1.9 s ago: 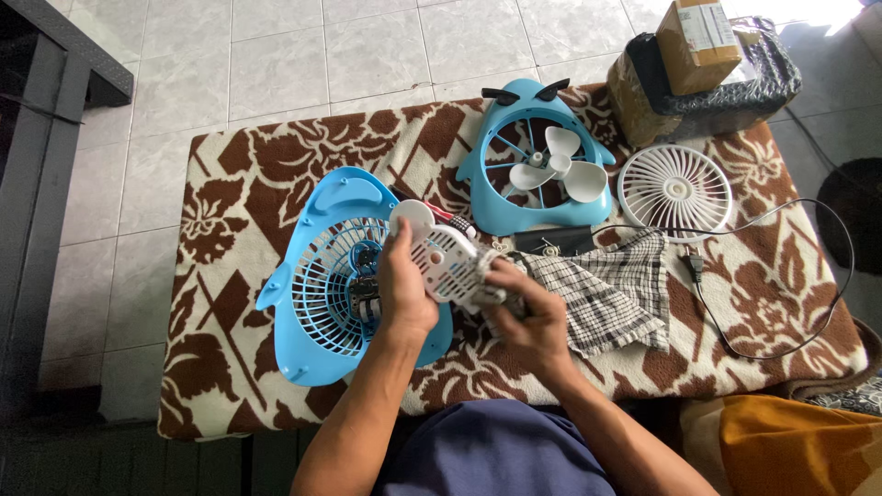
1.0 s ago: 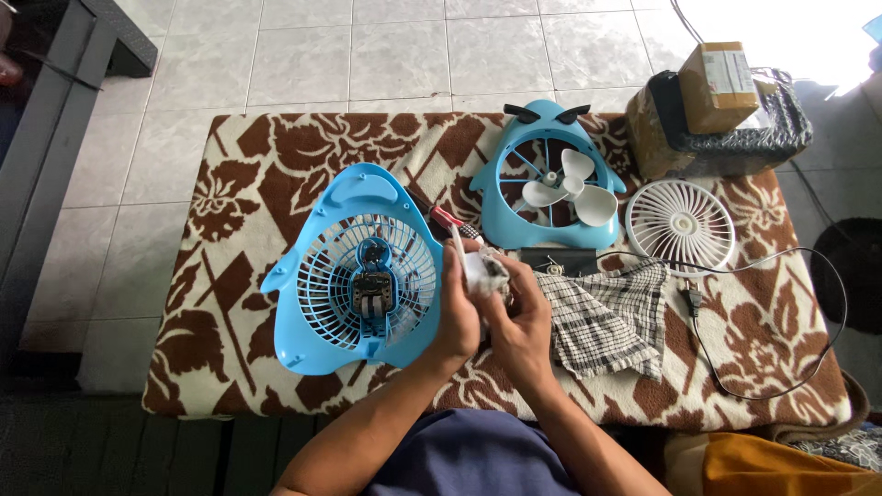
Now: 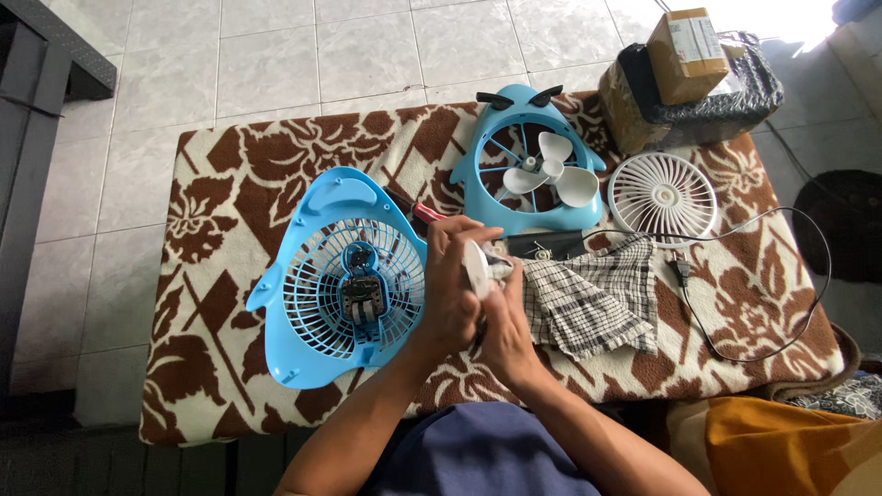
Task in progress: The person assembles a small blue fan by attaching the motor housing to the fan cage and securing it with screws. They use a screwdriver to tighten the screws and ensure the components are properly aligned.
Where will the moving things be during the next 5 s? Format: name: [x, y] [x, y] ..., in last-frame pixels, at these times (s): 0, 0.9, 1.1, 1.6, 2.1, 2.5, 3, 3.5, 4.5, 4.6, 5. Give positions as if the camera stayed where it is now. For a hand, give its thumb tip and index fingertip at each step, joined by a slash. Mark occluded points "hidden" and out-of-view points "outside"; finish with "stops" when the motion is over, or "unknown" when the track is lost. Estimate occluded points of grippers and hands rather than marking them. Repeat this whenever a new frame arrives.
white slotted motor cover: [481, 269] [476, 268] [489, 289] [499, 303] [436, 257] [430, 253] [436, 244] [446, 253] [453, 254] [454, 259] [465, 263]
checkered cloth: [586, 298] [599, 293] [597, 300] [598, 304] [579, 298] [580, 296] [588, 292] [601, 288] [611, 285] [654, 280] [701, 286]
left hand: [470, 298]/[493, 227] [486, 294]/[497, 213] [518, 322]/[513, 234] [525, 341]/[515, 252] [410, 250]/[451, 198] [383, 221]/[443, 186] [396, 217]/[455, 192] [400, 222]/[464, 191] [386, 206]/[475, 202] [398, 202]/[483, 206] [418, 208]/[480, 229]
right hand: [493, 286]/[483, 261] [488, 298]/[483, 264] [490, 289]/[476, 263] [478, 314]/[477, 270] [468, 306]/[472, 250] [456, 318]/[449, 260] [462, 303]/[461, 247] [485, 286]/[496, 234] [664, 251]/[661, 241] [740, 244]/[742, 230] [807, 247]/[800, 240]

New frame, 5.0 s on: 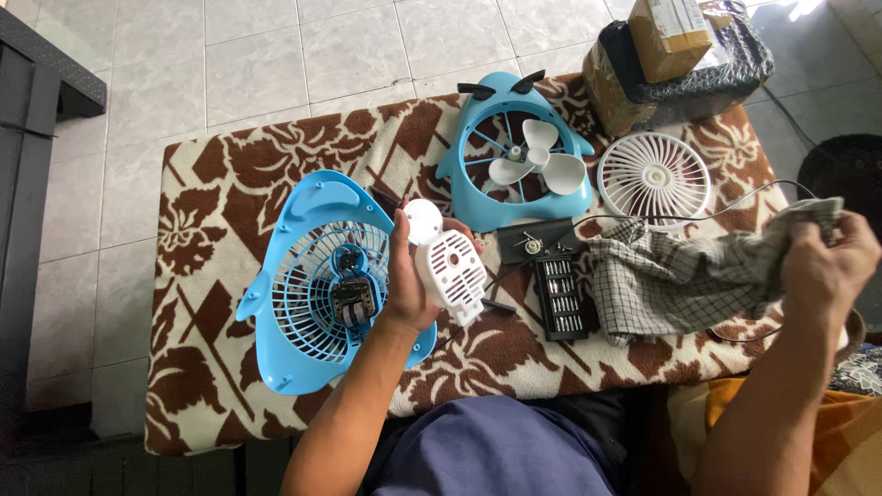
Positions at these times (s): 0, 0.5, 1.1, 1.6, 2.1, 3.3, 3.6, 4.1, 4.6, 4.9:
white slotted motor cover: [448, 265] [468, 265] [445, 254] [425, 253] [436, 277] [344, 294] [418, 268] [433, 269] [416, 286] [392, 293]
checkered cloth: [696, 276] [600, 264] [583, 273] [566, 278] [637, 276] stops
blue fan cage with motor: [335, 284] [335, 284] [335, 284] [335, 284] [335, 284] [335, 284] [348, 286] [377, 278] [397, 282] [395, 281]
left hand: [396, 211]/[462, 229] [410, 218]/[485, 227] [394, 244]/[450, 227] [356, 226]/[421, 208] [377, 233]/[442, 231] [293, 254]/[342, 261] [273, 294]/[232, 286] [310, 326]/[323, 339] [304, 318]/[274, 306] [379, 337]/[352, 288]
right hand: [809, 230]/[802, 222] [538, 286]/[524, 274] [473, 298]/[483, 242] [619, 243]/[601, 240] [640, 272]/[663, 252] [346, 330]/[351, 273] [419, 295]/[424, 258] [433, 313]/[445, 250] [406, 336]/[436, 257] [393, 339]/[416, 268]

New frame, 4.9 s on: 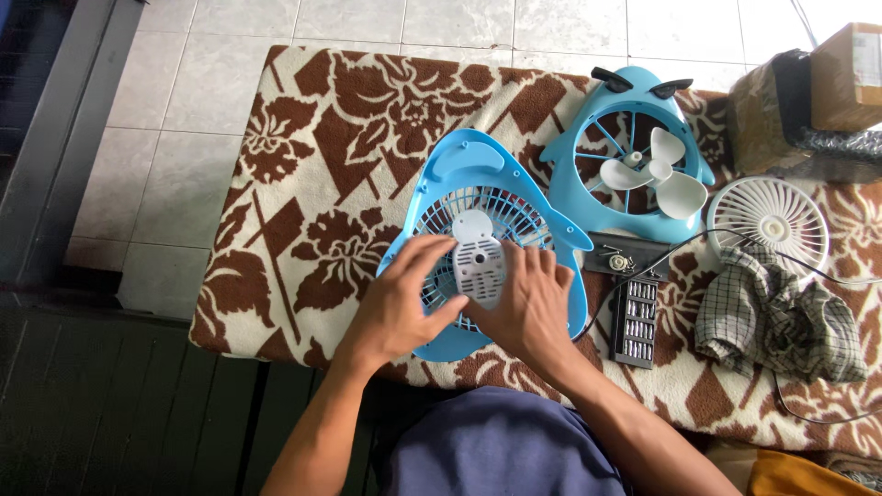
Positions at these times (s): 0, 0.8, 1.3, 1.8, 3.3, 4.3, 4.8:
left hand: [456, 298]/[441, 243] [473, 304]/[469, 240] [477, 310]/[470, 239] [477, 306]/[468, 237] [473, 304]/[468, 233] [483, 311]/[481, 236] [485, 307]/[479, 232]
right hand: [464, 305]/[508, 242] [470, 307]/[509, 248] [489, 309]/[504, 244] [486, 309]/[503, 235] [485, 307]/[504, 244] [564, 295]/[559, 303] [564, 296]/[557, 305]

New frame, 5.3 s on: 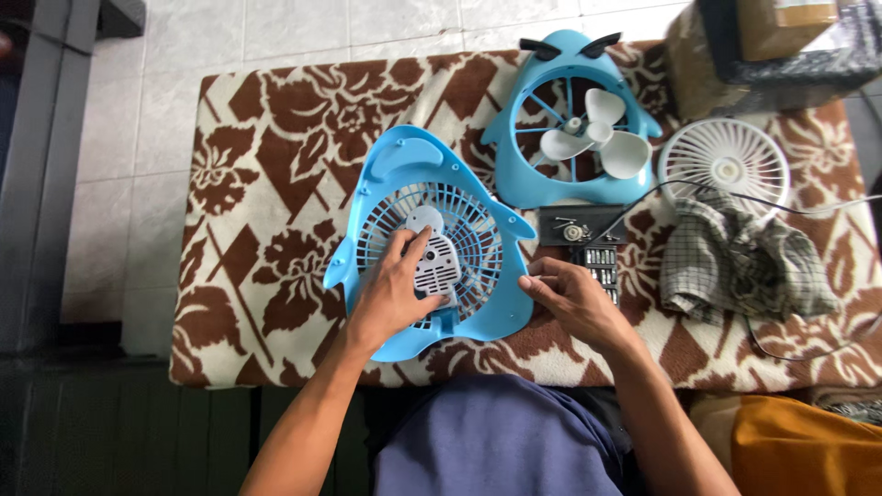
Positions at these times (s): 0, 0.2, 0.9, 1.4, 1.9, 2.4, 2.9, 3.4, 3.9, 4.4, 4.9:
left hand: [447, 302]/[428, 228] [443, 296]/[420, 226] [440, 310]/[424, 210] [445, 307]/[420, 205] [442, 313]/[417, 209] [444, 308]/[419, 228] [433, 299]/[418, 237] [429, 295]/[417, 234] [438, 297]/[416, 230] [452, 298]/[418, 211] [482, 260]/[460, 209]
right hand: [523, 280]/[518, 288] [525, 281]/[519, 288] [490, 291]/[506, 246] [441, 305]/[452, 239] [451, 299]/[453, 239] [448, 301]/[454, 236] [451, 301]/[450, 234] [449, 299]/[447, 230] [465, 278]/[459, 219] [634, 233]/[635, 219] [550, 220]/[560, 208]

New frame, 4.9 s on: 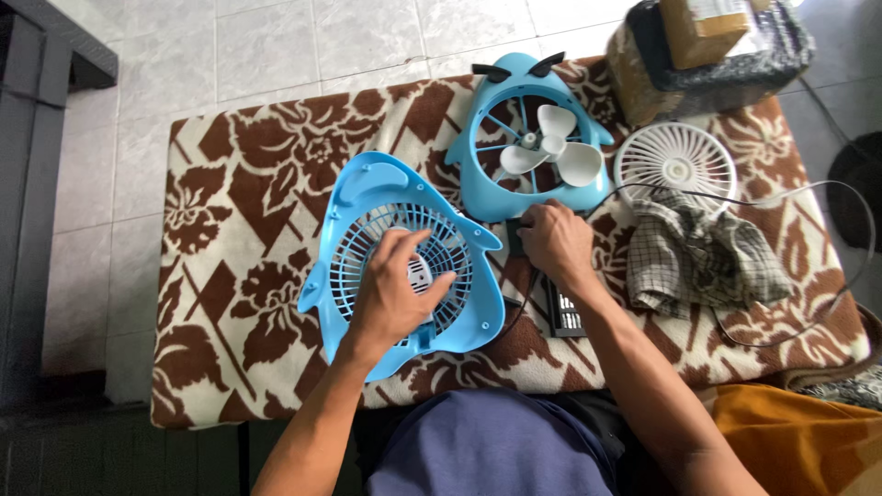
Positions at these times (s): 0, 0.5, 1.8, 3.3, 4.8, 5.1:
white slotted motor cover: [412, 269] [403, 278] [404, 280] [405, 280] [396, 278] [397, 277]
left hand: [451, 277]/[426, 230] [421, 319]/[394, 250] [425, 324]/[395, 257] [423, 317]/[387, 257] [416, 312]/[382, 269] [403, 307]/[386, 268]
right hand: [520, 233]/[528, 221] [526, 228]/[529, 220] [426, 287]/[424, 281] [535, 244]/[544, 231] [404, 292]/[398, 284] [403, 294]/[402, 287]

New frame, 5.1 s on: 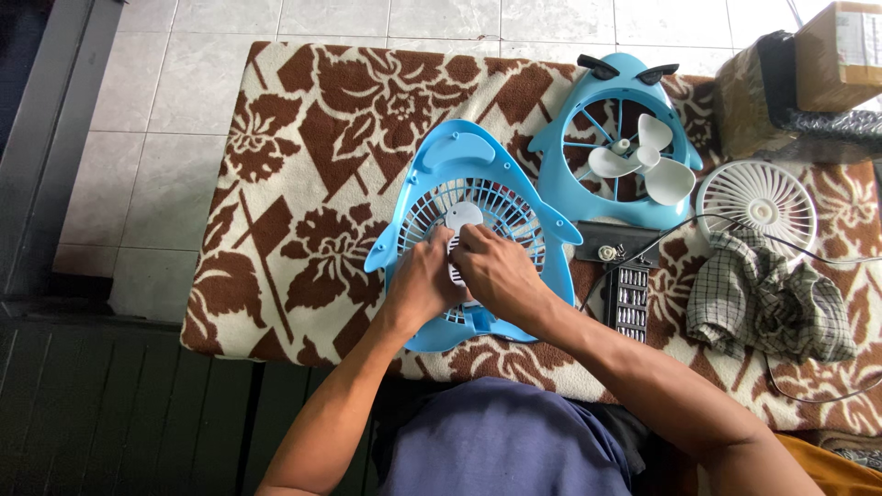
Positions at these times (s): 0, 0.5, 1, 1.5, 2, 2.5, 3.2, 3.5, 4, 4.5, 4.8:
black precision screwdriver: hidden hidden hidden hidden hidden hidden [548, 233] [503, 241] [501, 243] [488, 223] [489, 217]
left hand: [459, 281]/[449, 238] [469, 288]/[448, 233] [465, 286]/[446, 232] [461, 276]/[447, 231] [483, 292]/[456, 235] stops
right hand: [465, 268]/[464, 261] [465, 274]/[461, 263] [466, 276]/[463, 265] [470, 282]/[458, 264] [569, 237]/[561, 227] [562, 299]/[565, 282] [547, 244]/[547, 226] [492, 251]/[492, 235] [490, 255]/[489, 238] [476, 242]/[502, 237] [497, 251]/[494, 239]

